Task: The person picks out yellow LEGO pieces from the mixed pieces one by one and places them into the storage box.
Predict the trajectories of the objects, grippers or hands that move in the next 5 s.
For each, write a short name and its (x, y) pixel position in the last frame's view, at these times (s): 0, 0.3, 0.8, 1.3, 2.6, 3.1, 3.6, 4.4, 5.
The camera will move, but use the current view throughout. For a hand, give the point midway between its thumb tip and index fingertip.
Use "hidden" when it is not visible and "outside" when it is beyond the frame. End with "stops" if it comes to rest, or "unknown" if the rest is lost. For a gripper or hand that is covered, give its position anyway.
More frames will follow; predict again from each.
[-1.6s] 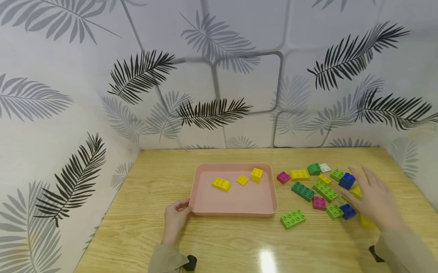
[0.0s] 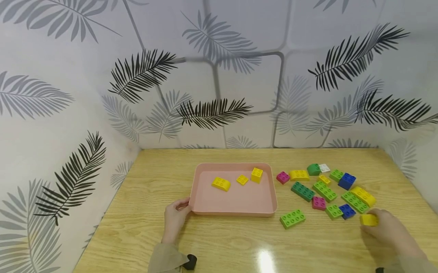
yellow square LEGO brick: (369, 220) (371, 215) (352, 189) (313, 166) hidden (210, 188) (207, 193) (203, 199) (204, 199)
right hand: (354, 213) (357, 208) (340, 186) (304, 165) unknown

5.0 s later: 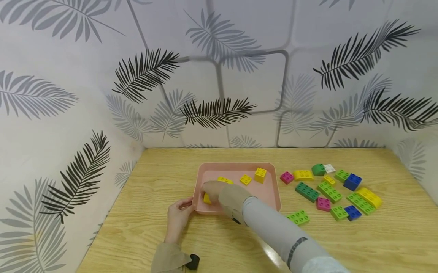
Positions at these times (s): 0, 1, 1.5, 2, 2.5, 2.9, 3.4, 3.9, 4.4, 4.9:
yellow rectangular LEGO brick: (303, 175) (303, 175) (303, 175) (303, 175) (303, 175) (298, 175) (298, 175) (297, 170) (291, 159) (272, 159)
right hand: (210, 194) (220, 157) (253, 144) (280, 150) (291, 168) (290, 172) (290, 172) (291, 168) (284, 158) (267, 158)

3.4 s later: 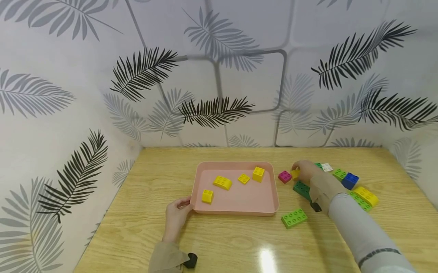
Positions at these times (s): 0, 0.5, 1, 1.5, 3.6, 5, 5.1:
yellow rectangular LEGO brick: (296, 174) (295, 169) (289, 158) (270, 158) hidden (229, 199) (229, 199)
right hand: (288, 171) (289, 167) (283, 157) (265, 157) unknown

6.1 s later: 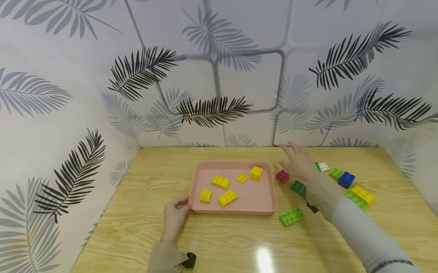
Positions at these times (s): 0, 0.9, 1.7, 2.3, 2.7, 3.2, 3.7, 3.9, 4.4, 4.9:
small narrow yellow LEGO brick: hidden hidden hidden (321, 175) (319, 168) (305, 157) (283, 160) (276, 163) (263, 174) (250, 186)
right hand: (276, 152) (310, 169) (312, 173) (313, 172) (311, 165) (295, 157) (276, 160) (270, 163) unknown

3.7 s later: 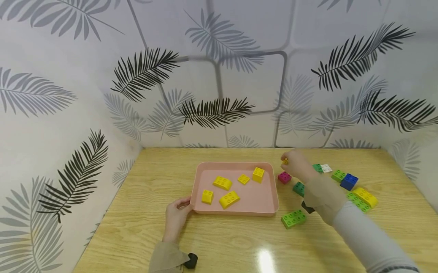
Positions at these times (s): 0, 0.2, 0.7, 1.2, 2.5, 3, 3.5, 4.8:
small narrow yellow LEGO brick: (285, 162) (278, 164) (265, 175) (252, 187) (248, 196) (251, 198) stops

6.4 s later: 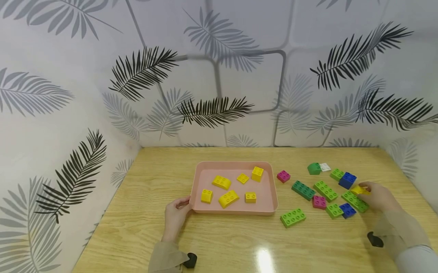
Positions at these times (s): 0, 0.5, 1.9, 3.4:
long curved yellow LEGO brick: (360, 190) (366, 184) (282, 162) hidden
right hand: (349, 186) (357, 179) (276, 160) unknown

